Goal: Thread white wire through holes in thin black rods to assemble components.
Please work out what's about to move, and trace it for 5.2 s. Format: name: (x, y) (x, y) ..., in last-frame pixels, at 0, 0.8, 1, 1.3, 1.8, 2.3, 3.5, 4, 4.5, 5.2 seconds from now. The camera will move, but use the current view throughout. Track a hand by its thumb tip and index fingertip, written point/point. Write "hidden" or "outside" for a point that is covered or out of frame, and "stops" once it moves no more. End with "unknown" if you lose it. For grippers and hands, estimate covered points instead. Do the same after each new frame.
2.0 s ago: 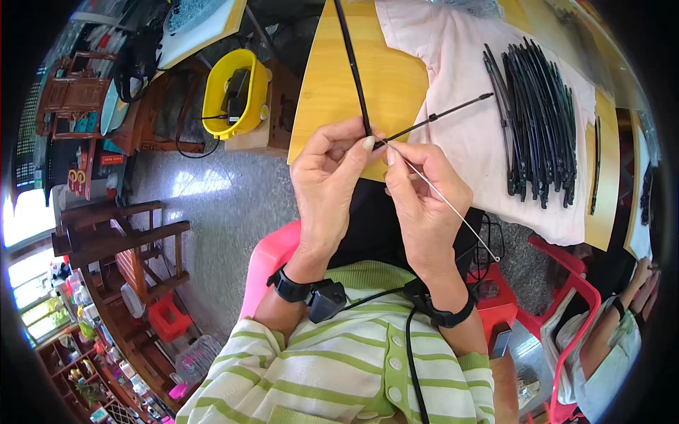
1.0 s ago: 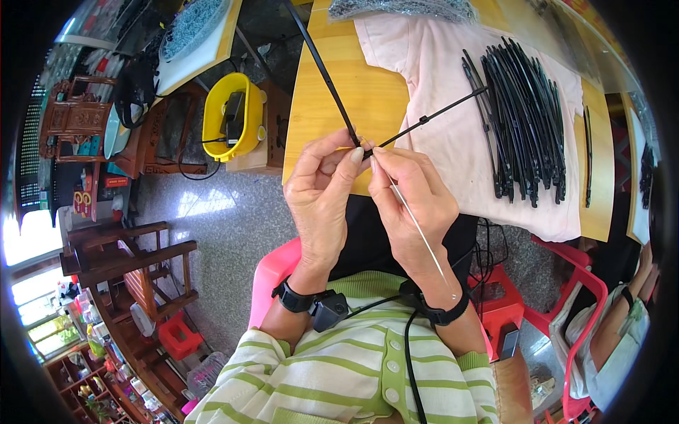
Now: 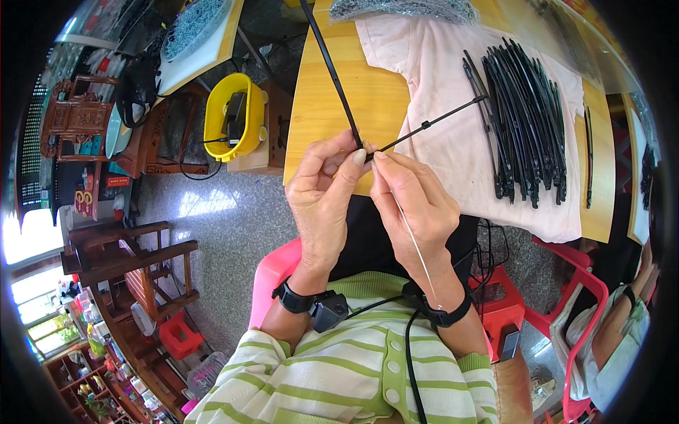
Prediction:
black hinged rod: (358, 139) (361, 139) (361, 140) (359, 139) (369, 141) (378, 146) (384, 167) (395, 142) (396, 132) (395, 174)
thin white hooked wire: (410, 232) (408, 235) (408, 239) (414, 233) (465, 165) (465, 141) (443, 120) (443, 108) (464, 104) (478, 163)
left hand: (358, 158)/(351, 136) (360, 160)/(351, 137) (360, 160)/(351, 137) (360, 159)/(354, 136) (365, 158)/(363, 137) (370, 164)/(373, 141) (373, 166)/(374, 166) (382, 156)/(383, 156) (386, 138)/(383, 143) (385, 180)/(384, 176)
right hand: (378, 173)/(384, 154) (378, 177)/(384, 156) (378, 180)/(384, 157) (381, 178)/(383, 157) (406, 158)/(403, 149) (418, 150)/(412, 147) (409, 169)/(406, 167) (412, 149)/(414, 145) (423, 138)/(447, 107) (451, 174)/(452, 154)

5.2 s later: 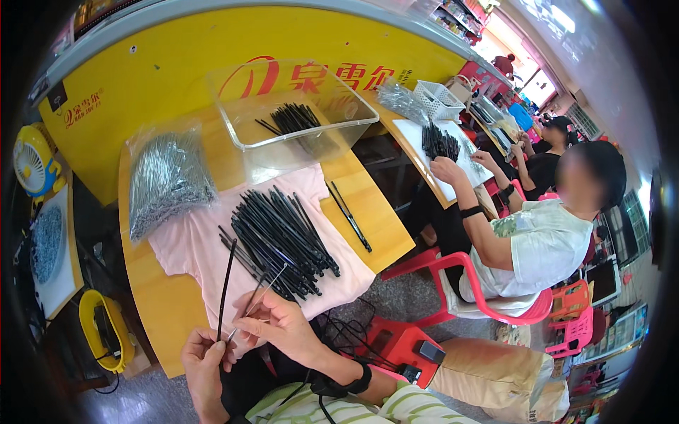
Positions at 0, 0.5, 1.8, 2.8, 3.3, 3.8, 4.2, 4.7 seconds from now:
black hinged rod: (219, 337) (256, 316) (265, 314) (257, 311) (265, 314) (258, 316) (248, 318) (261, 312)
thin white hooked wire: (256, 301) (285, 296) (282, 297) (273, 288) (269, 288) (261, 289) (256, 292) (258, 301)
left hand: (219, 341)/(216, 339) (247, 330)/(244, 329) (258, 329)/(256, 324) (249, 325)/(251, 321) (260, 335)/(258, 332) (254, 331)/(256, 324) (250, 333)/(250, 329) (258, 327)/(261, 323)
right hand: (243, 320)/(239, 306) (269, 312)/(266, 301) (268, 320)/(264, 312) (267, 307)/(266, 306) (267, 300)/(255, 299) (265, 281)/(256, 283) (259, 281)/(257, 288) (254, 292)/(260, 301)

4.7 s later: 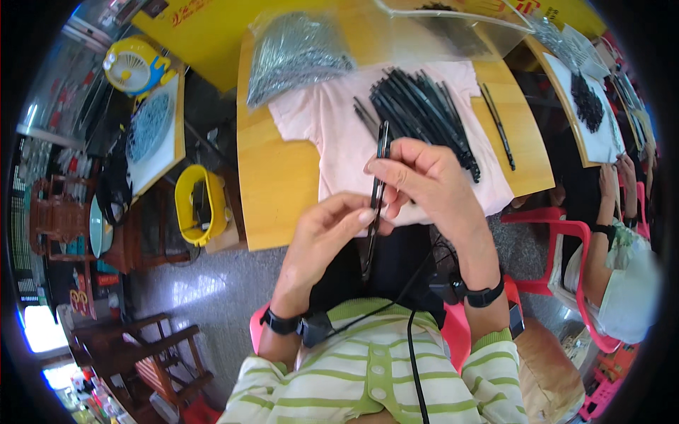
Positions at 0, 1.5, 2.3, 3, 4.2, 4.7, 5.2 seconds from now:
black hinged rod: (377, 199) (464, 1) (444, 15) hidden hidden hidden hidden
black hinged rod: hidden hidden hidden hidden (374, 135) (364, 139) (334, 149)
left hand: (369, 212)/(374, 210) (343, 136)/(358, 142) (356, 150)/(370, 155) (354, 146)/(368, 150) (352, 165)/(359, 159) (376, 170)/(378, 160) (348, 175)/(345, 167)
right hand: (379, 165)/(383, 180) (462, 3)/(468, 7) outside (452, 161)/(456, 157) (403, 181)/(415, 179) (386, 192)/(397, 187) (362, 192)/(369, 178)

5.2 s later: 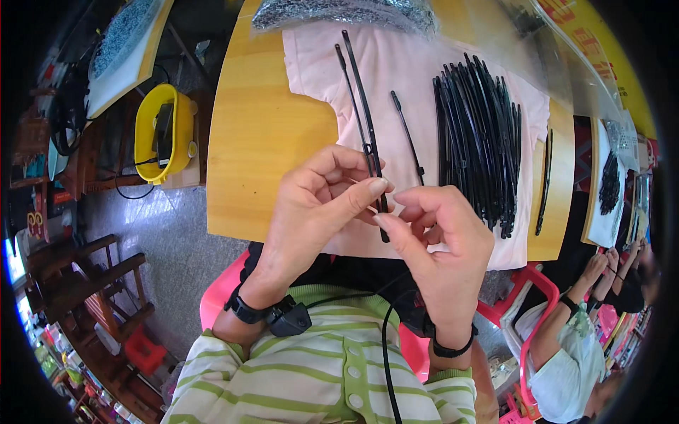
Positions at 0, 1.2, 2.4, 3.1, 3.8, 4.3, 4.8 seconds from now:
black hinged rod: (368, 138) (374, 135) (350, 101) (359, 110) (357, 111) (361, 109) (361, 114)
thin white hooked wire: hidden hidden hidden (437, 24) (432, 52) (432, 44) (447, 99)
left hand: (376, 185)/(374, 170) (367, 205)/(375, 191) (341, 180)/(351, 177) (346, 185)/(351, 181) (343, 185)/(350, 181) (348, 184)/(352, 182) (351, 186)/(353, 184)
right hand: (388, 219)/(404, 204) (399, 214)/(400, 205) (443, 34)/(444, 39) (437, 52)/(439, 46) (437, 83)/(437, 94) (442, 70)/(442, 87) (461, 139)/(456, 149)

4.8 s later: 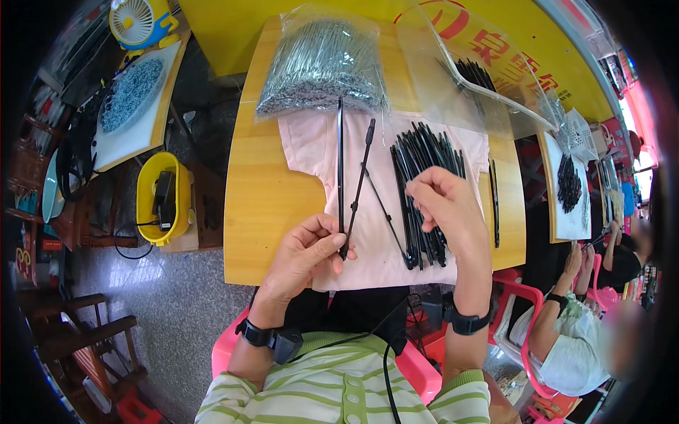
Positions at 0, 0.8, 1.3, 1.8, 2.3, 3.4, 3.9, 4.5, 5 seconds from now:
black hinged rod: (341, 180) (346, 176) (350, 179) (340, 179) (340, 178) (371, 178) (382, 178) (370, 167) (358, 168)
thin white hooked wire: (401, 159) (427, 220) (427, 212) (431, 236) (411, 269) (391, 300) (404, 280) (426, 234) (423, 249)
left hand: (339, 234)/(340, 232) (347, 240)/(345, 225) (349, 248)/(352, 240) (334, 233)/(340, 222) (333, 235)/(335, 217) (341, 242)/(343, 225) (348, 246)/(352, 234) (342, 240)/(347, 228) (336, 238)/(342, 226)
right hand: (415, 187)/(413, 194) (389, 242)/(387, 239) (381, 239)/(379, 235) (367, 243)/(364, 237) (361, 244)/(360, 233) (366, 254)/(359, 239) (370, 244)/(369, 234) (368, 240)/(369, 233) (362, 239)/(363, 231)

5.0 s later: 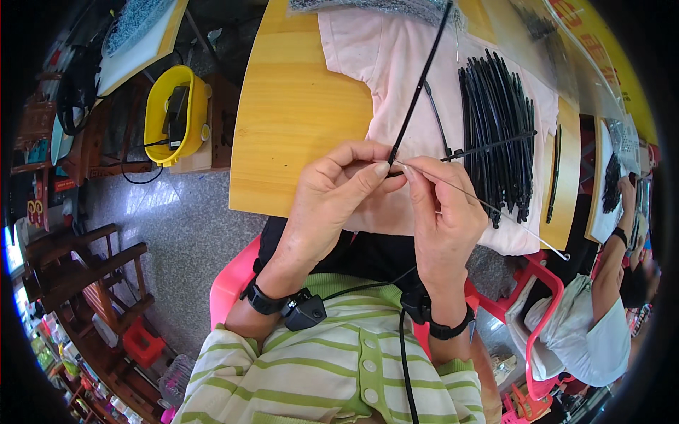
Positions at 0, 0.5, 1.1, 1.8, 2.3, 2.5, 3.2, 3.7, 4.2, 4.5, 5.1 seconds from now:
black hinged rod: (421, 83) (422, 84) (423, 82) (431, 86) (427, 82) (422, 74) (414, 84) (390, 80) (395, 83) (400, 85) (405, 84)
thin white hooked wire: (486, 204) (473, 220) (433, 252) (441, 248) (489, 203) (487, 200) (453, 234) (439, 235) (426, 244) (420, 243) (426, 239)
left hand: (380, 166)/(389, 153) (379, 166)/(383, 159) (377, 167)/(380, 158) (383, 175)/(392, 161) (385, 176)/(387, 162) (381, 171)/(383, 158) (368, 170)/(377, 158) (359, 165)/(363, 152) (357, 167)/(358, 156) stops
right hand: (412, 174)/(416, 163) (407, 177)/(411, 163) (409, 193)/(403, 164) (414, 197)/(407, 173) (406, 187)/(408, 176) (404, 183)/(404, 178) (396, 182)/(405, 172) (386, 181)/(395, 169) (382, 181)/(388, 168) stops

